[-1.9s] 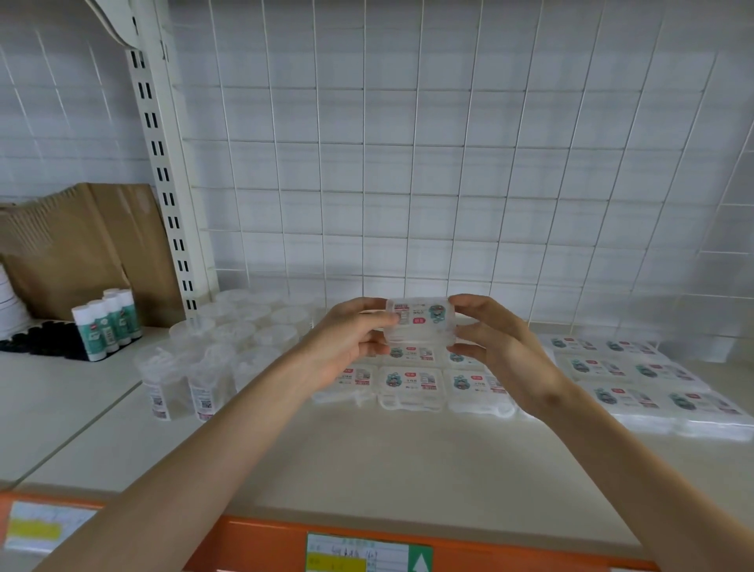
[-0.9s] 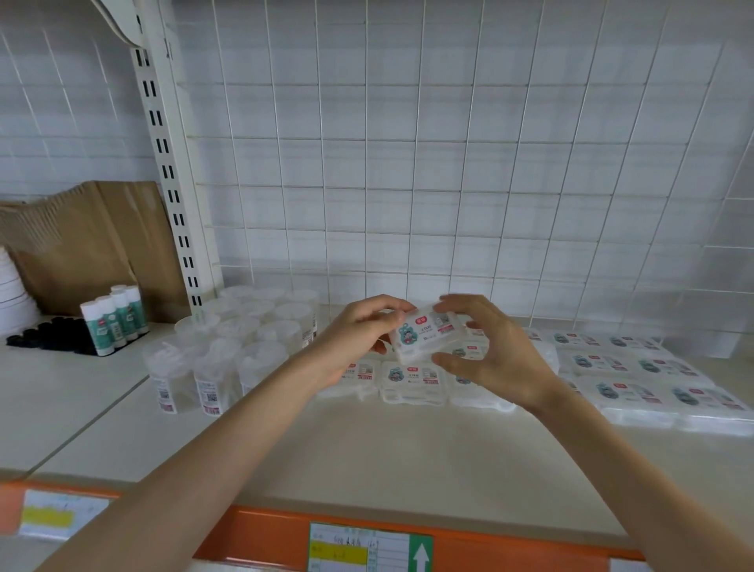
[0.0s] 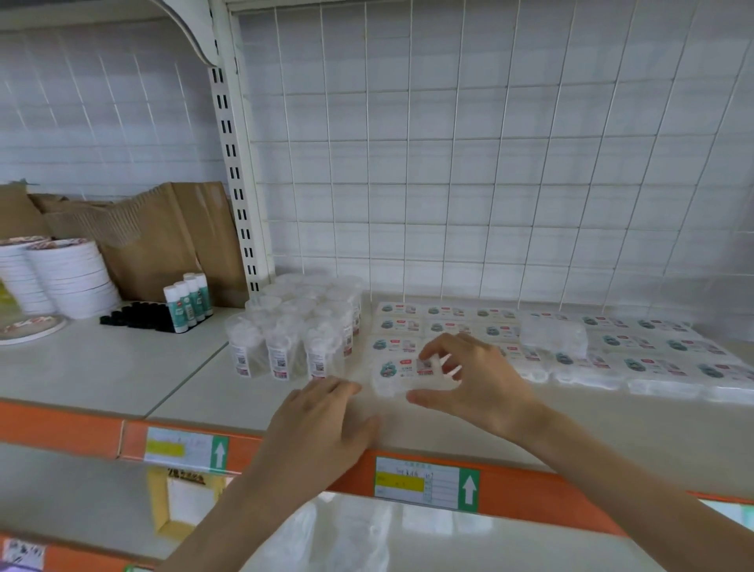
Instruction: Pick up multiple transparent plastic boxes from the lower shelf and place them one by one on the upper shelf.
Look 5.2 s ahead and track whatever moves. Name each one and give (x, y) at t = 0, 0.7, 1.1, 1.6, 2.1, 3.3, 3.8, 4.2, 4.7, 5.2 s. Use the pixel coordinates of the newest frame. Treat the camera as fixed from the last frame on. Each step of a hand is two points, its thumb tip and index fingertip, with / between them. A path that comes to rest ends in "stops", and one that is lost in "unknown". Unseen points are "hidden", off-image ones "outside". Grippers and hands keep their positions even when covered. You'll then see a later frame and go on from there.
clear plastic box with label: (406, 373) (390, 379) (389, 378) (404, 380) stops
clear plastic box with label: (554, 335) (554, 335) (554, 335) (554, 335) (551, 333) (482, 313) (483, 307) (481, 308) (496, 317) (491, 321)
left hand: (387, 408)/(368, 377) (366, 416)/(354, 418) (363, 422)/(346, 429) (402, 384)/(392, 359) (470, 322)/(464, 314) (452, 289)/(456, 298) (456, 289)/(459, 299) (458, 310)/(458, 283) (469, 296)/(466, 287) (471, 315)/(485, 296)
right hand: (406, 395)/(417, 360) (384, 392)/(401, 361) (384, 389)/(400, 356) (475, 334)/(481, 309) (540, 351)/(550, 325) (497, 312)/(501, 294) (503, 319)/(501, 295) (514, 318)/(509, 291) (506, 315)/(506, 296) (487, 331)/(506, 292)

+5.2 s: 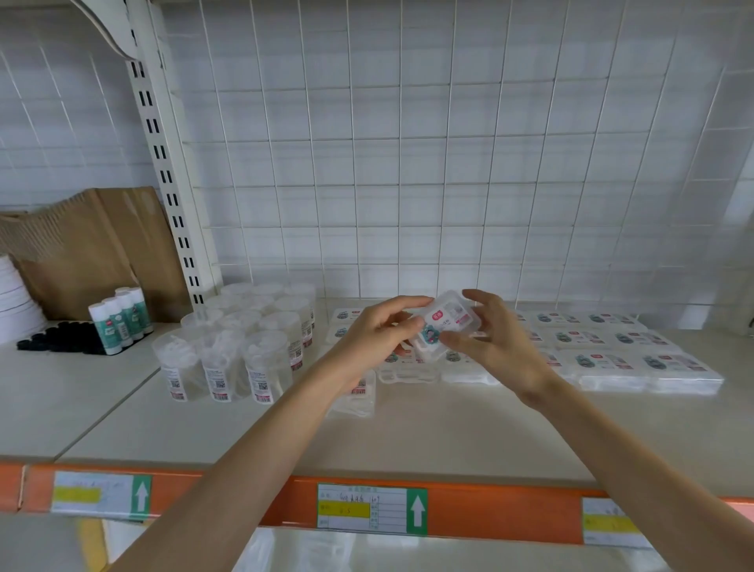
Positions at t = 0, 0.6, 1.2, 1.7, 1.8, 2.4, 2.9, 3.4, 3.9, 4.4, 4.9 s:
clear plastic box with label: (443, 326) (436, 339) (423, 382) (412, 396) (412, 394) (407, 392) (418, 406) stops
left hand: (422, 320)/(435, 300) (409, 311)/(413, 287) (370, 409)/(368, 360) (371, 413)/(367, 366) (372, 412)/(367, 366) (367, 426)/(365, 379) (404, 463)/(374, 398) outside outside (455, 541)/(440, 479) (446, 548)/(434, 492)
right hand: (439, 336)/(459, 294) (433, 362)/(440, 317) (425, 408)/(431, 351) (413, 418)/(418, 383) (413, 416)/(418, 381) (405, 412)/(423, 376) (493, 456)/(497, 408) outside outside (494, 542)/(487, 487) (489, 510)/(475, 474)

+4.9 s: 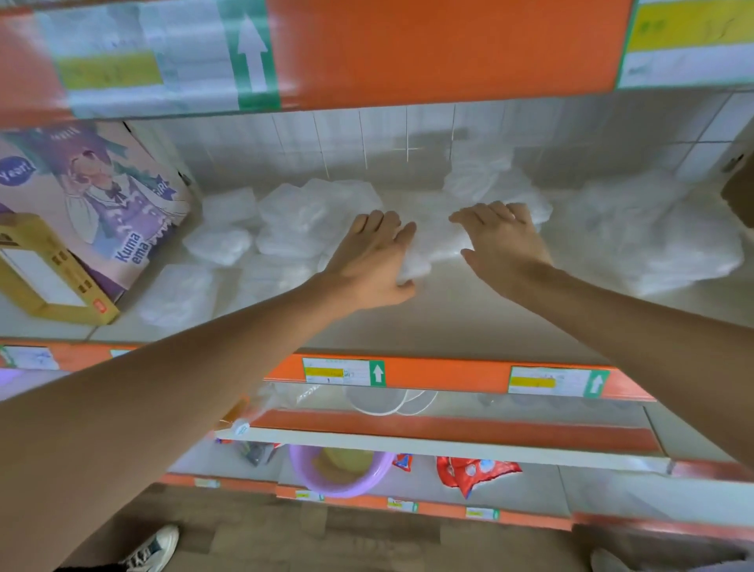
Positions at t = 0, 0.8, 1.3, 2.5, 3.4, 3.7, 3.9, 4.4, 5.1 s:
clear plastic box with label: (411, 250) (426, 249) (430, 274) hidden outside outside outside outside outside
clear plastic box with label: (451, 236) (481, 241) (521, 290) hidden outside outside outside hidden hidden
left hand: (409, 280)/(401, 230) (420, 266)/(418, 224) (419, 299)/(420, 245) (351, 207)/outside outside outside outside outside outside
right hand: (467, 245)/(455, 209) (479, 260)/(484, 217) (515, 314)/(513, 257) unknown

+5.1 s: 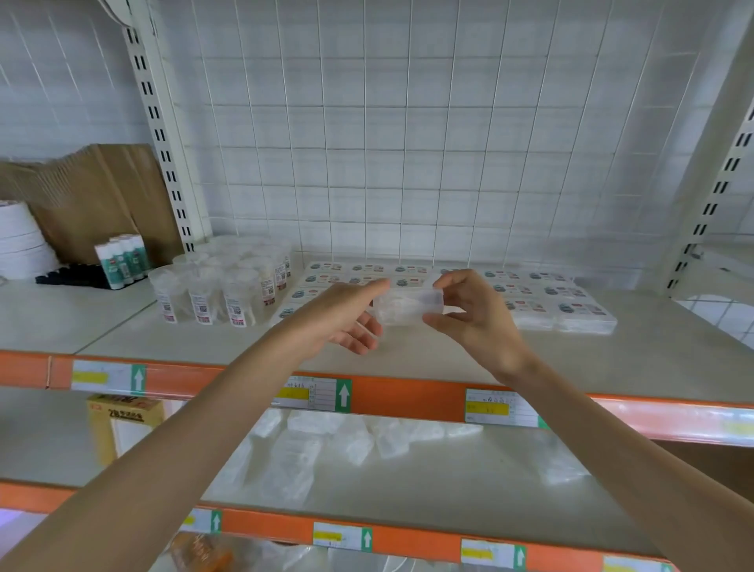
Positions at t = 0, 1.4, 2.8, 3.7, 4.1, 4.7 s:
clear plastic box with label: (408, 305) (429, 305) (412, 324) (421, 327) stops
clear plastic box with label: hidden hidden (451, 288) (453, 287) (456, 290) (421, 301)
left hand: (390, 281)/(380, 298) (393, 289)/(413, 280) (370, 338)/(375, 314) (377, 340)/(377, 318) (377, 338)/(367, 311) (399, 295)/(404, 298)
right hand: (426, 317)/(436, 292) (418, 314)/(438, 279) (427, 335)/(418, 319) (454, 301)/(459, 282) (450, 300)/(456, 281) (430, 325)/(437, 284)

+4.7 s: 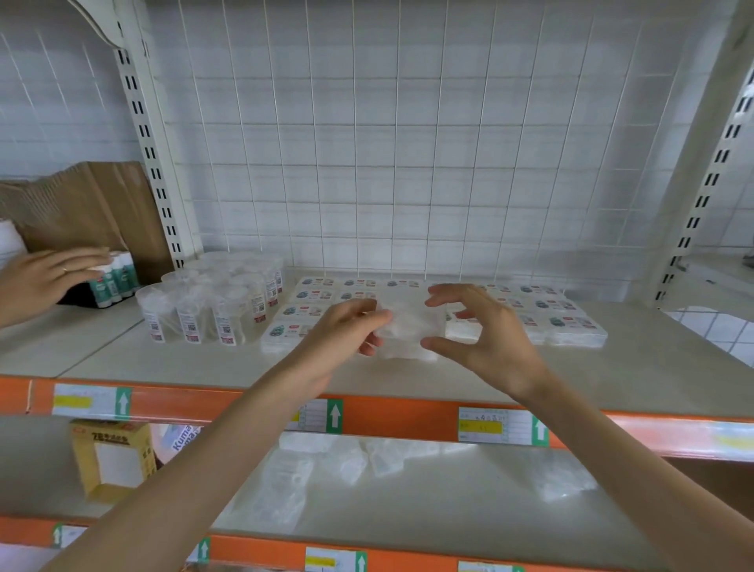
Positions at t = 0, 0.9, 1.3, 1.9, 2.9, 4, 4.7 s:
clear plastic box with label: (412, 318) (407, 331) (412, 325) (437, 314) (473, 343) stops
left hand: (390, 312)/(395, 315) (388, 314)/(395, 317) (388, 314)/(400, 286) (408, 318)/(417, 297) (411, 357)/(401, 324) (409, 352)/(398, 313) (470, 480)/(447, 404)
right hand: (422, 342)/(427, 301) (432, 346)/(425, 313) (442, 315)/(436, 303) (435, 328)/(449, 303) (464, 364)/(477, 326) (469, 352)/(482, 313) (539, 489)/(540, 423)

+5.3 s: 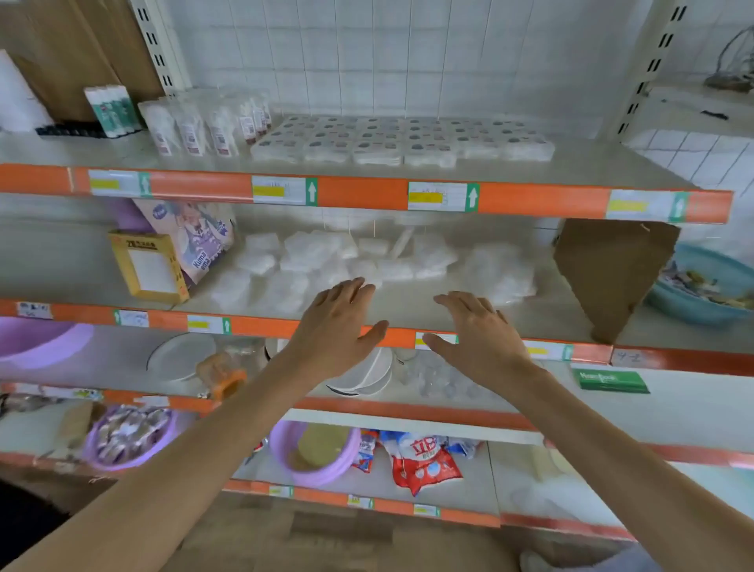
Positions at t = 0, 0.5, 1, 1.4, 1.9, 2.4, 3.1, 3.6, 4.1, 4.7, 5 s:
clear plastic box with label: (365, 271) (365, 271) (365, 271) (376, 303) (378, 306) (375, 308) (385, 307) (375, 261) (376, 137) (377, 127) (377, 127)
clear plastic box with label: (396, 269) (396, 269) (396, 269) (415, 305) (418, 307) (417, 309) (449, 308) (460, 259) (456, 157) (452, 123) (442, 114)
left hand: (382, 318)/(370, 282) (362, 306)/(361, 280) (366, 296)/(368, 273) (353, 331)/(370, 310) (375, 317)/(374, 300) (371, 323)/(370, 303) (380, 323)/(382, 294) (375, 290)/(377, 246) (376, 163)/(377, 117) (379, 139)/(380, 117) (398, 96)/(393, 97)
right hand: (426, 330)/(435, 290) (403, 306)/(405, 282) (394, 289)/(394, 267) (419, 322)/(417, 305) (414, 320)/(427, 298) (410, 322)/(422, 297) (437, 319)/(450, 288) (449, 283)/(464, 240) (441, 175)/(459, 139) (435, 135)/(451, 106) (424, 123)/(441, 94)

